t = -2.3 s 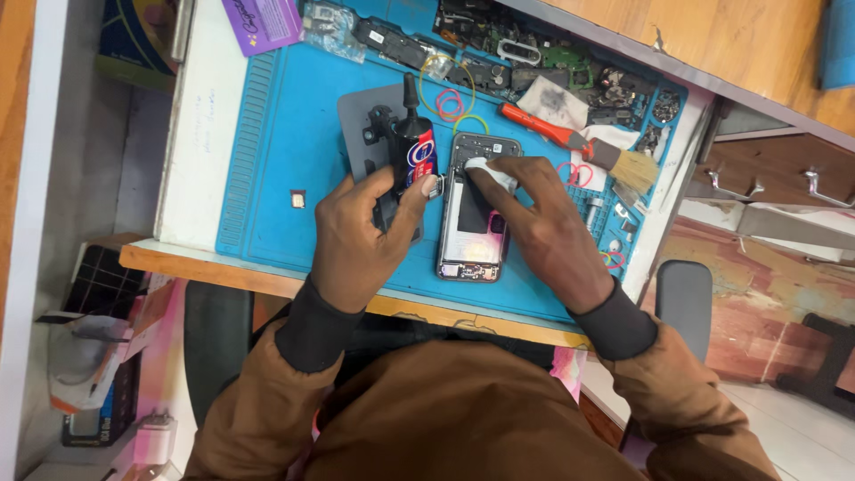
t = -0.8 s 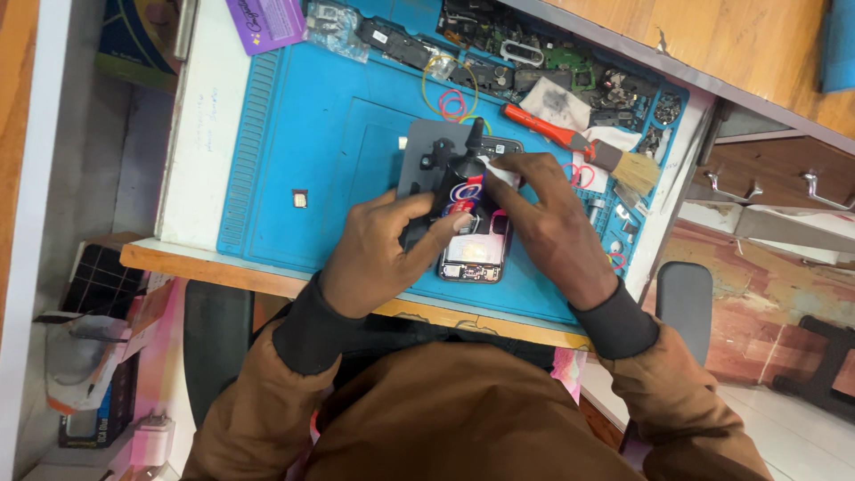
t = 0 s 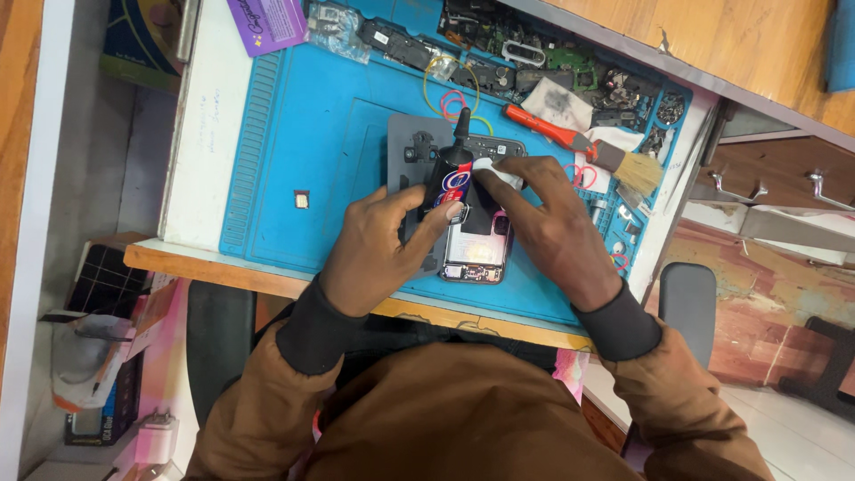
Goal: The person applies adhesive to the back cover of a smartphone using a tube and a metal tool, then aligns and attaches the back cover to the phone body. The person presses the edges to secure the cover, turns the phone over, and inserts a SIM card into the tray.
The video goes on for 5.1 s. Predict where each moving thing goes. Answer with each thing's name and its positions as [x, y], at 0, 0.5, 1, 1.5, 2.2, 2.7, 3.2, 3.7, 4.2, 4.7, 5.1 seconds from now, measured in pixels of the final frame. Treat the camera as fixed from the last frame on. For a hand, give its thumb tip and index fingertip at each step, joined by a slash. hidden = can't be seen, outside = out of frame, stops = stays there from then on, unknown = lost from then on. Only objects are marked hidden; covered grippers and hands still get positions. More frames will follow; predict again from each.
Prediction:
white wiping cloth: [497, 171] [524, 171] [514, 160] [510, 168] [500, 172] [496, 172] [530, 167] [546, 180] [535, 179] [537, 188] [513, 167]
right hand: [507, 204]/[484, 170] [529, 182]/[512, 151] [523, 191]/[501, 158] [512, 200]/[493, 167] [505, 201]/[485, 169] [504, 205]/[483, 170] [521, 176]/[514, 153] [575, 176]/[544, 174] [559, 174]/[541, 174] [552, 180]/[538, 180] [512, 171]/[506, 155]

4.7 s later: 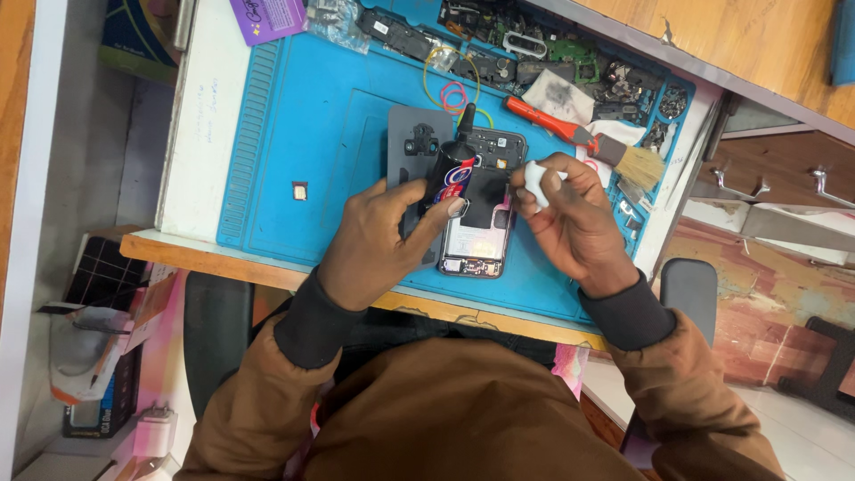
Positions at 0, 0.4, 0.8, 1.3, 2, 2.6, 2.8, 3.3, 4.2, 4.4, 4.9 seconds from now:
gray phone back cover: [415, 176] [412, 176] [413, 176] [414, 176] [414, 176] [413, 176] [414, 178] [411, 178] [416, 178] [422, 171] [464, 215]
black glue tube with red and blue label: [454, 174] [452, 173] [453, 174] [452, 174] [451, 173] [450, 175] [450, 177] [450, 176] [454, 178] [452, 179] [486, 264]
white wiping cloth: [538, 182] [514, 160] [503, 157] [502, 162] [504, 163] [504, 169] [517, 147] [515, 154] [627, 105] stops
small black glue cap: [468, 118] [465, 117] [465, 119] [466, 118] [463, 118] [464, 121] [464, 124] [463, 121] [465, 127] [450, 140] [475, 346]
left hand: [459, 211]/[432, 213] [458, 211]/[436, 208] [458, 212]/[434, 208] [458, 211]/[437, 206] [458, 212]/[439, 210] [455, 210]/[439, 205] [457, 209]/[434, 211] [455, 211]/[445, 205] [458, 215]/[445, 210] [457, 210]/[452, 187] [472, 241]/[509, 212]
right hand: [553, 174]/[539, 174] [513, 165]/[507, 148] [498, 167]/[497, 144] [495, 181]/[484, 158] [508, 182]/[484, 160] [512, 185]/[487, 166] [521, 167]/[500, 142] [523, 170]/[496, 152] [630, 137]/[637, 119] [603, 154]/[616, 125] [498, 246]/[492, 217]

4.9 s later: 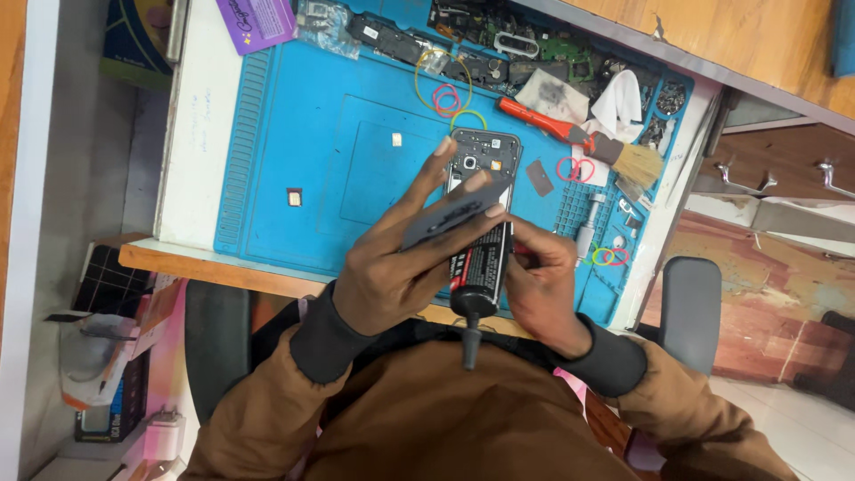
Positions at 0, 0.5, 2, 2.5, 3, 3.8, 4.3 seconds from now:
gray phone back cover: [452, 216] [363, 189] [316, 155] [410, 196] [421, 243] [441, 253] [441, 252]
black glue tube with red and blue label: [480, 265] [471, 242] [562, 159] [539, 167] [505, 213] [488, 238] [480, 243]
small black glue cap: [470, 347] [400, 215] [389, 189] stops
left hand: [462, 243]/[495, 212] [449, 257]/[435, 188] [331, 151]/[230, 70] [389, 159]/[408, 93] [397, 260]/[417, 122] [409, 263]/[470, 160] [393, 281]/[462, 143]
right hand: [494, 246]/[487, 218] [500, 262]/[521, 245] [593, 171]/[576, 138] [571, 176]/[554, 150] [508, 223]/[518, 182] [484, 226]/[491, 208] [477, 228]/[487, 214]

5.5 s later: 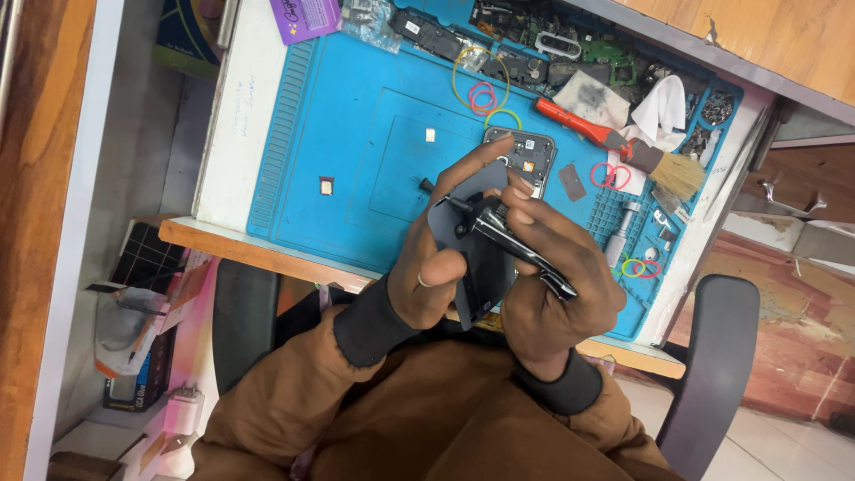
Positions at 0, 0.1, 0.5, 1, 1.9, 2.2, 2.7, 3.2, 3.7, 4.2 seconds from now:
gray phone back cover: [474, 247] [475, 246] [476, 248] [477, 246] [478, 245] [479, 245] [479, 245] [480, 246] [460, 246] [487, 259]
black glue tube with red and blue label: [518, 250] [529, 241] [536, 237] [530, 246] [540, 235] [544, 235] [550, 228] [559, 220] [585, 216] [637, 194]
left hand: [450, 269]/[495, 156] [450, 261]/[501, 151] [430, 284]/[494, 154] [449, 282]/[494, 146] [444, 281]/[492, 140] [444, 284]/[486, 131] [442, 286]/[493, 130] [437, 289]/[491, 131] [504, 347]/[354, 140] [393, 275]/[445, 160]
right hand: [524, 221]/[527, 215] [534, 216]/[537, 207] [542, 219]/[541, 205] [538, 221]/[539, 207] [545, 218]/[549, 201] [559, 218]/[558, 199] [565, 212]/[566, 189] [574, 210]/[573, 186] [605, 225]/[598, 194] [681, 204]/[623, 173]

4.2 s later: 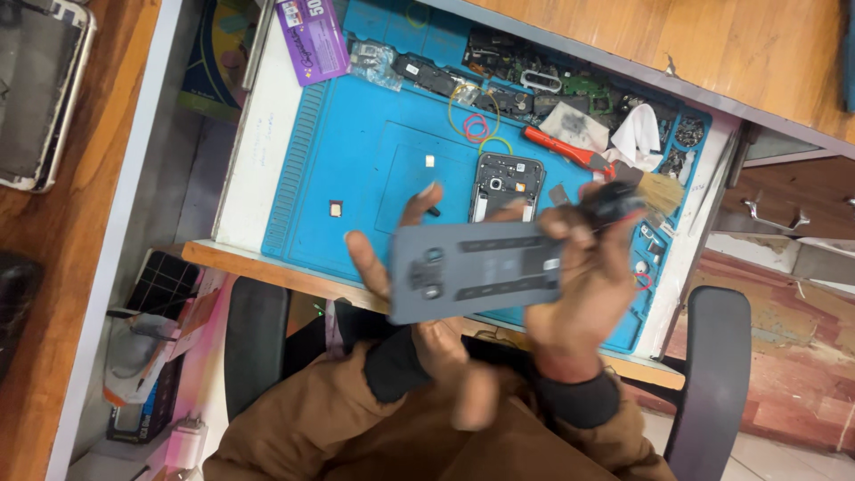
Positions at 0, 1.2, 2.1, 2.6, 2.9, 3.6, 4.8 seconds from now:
gray phone back cover: [477, 270] [450, 228] [453, 231] stops
black glue tube with red and blue label: [608, 210] [453, 270] [455, 271] [458, 268] [462, 264] [472, 258] [481, 249]
left hand: [394, 281]/[437, 184] [421, 192]/[480, 151] [427, 192]/[482, 152] [428, 191]/[480, 150] [430, 189]/[482, 150] [430, 190]/[482, 152] [433, 190]/[487, 154]
right hand: [646, 217]/[594, 192] [471, 261]/[447, 242] [471, 261]/[448, 242] [478, 259]/[452, 238] [485, 263]/[458, 234] [497, 262]/[468, 229] [499, 253]/[481, 220]

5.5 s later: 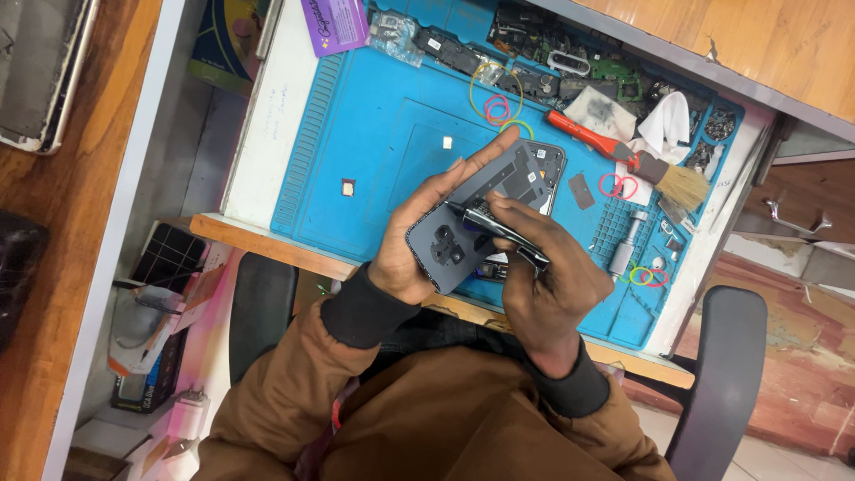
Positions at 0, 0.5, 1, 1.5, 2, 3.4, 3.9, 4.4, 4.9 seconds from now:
gray phone back cover: [477, 215] [478, 217] [479, 217] [478, 219] [479, 220] [479, 223] [479, 227] [444, 238] [445, 239]
black glue tube with red and blue label: [504, 232] [509, 227] [516, 223] [522, 218] [531, 213] [536, 212] [616, 193] [545, 238] [515, 237]
left hand: [453, 162]/[515, 132] [454, 160]/[514, 137] [453, 164]/[515, 136] [454, 163]/[517, 138] [454, 163]/[517, 138] [455, 169]/[518, 139] [457, 188]/[514, 133] [456, 164]/[526, 146] [462, 158]/[531, 146]
right hand: [519, 234]/[506, 202] [526, 232]/[512, 196] [529, 226]/[520, 190] [535, 222]/[525, 187] [540, 217]/[531, 185] [548, 219]/[541, 184] [625, 198]/[624, 171] [555, 233]/[554, 212] [529, 237]/[517, 205]

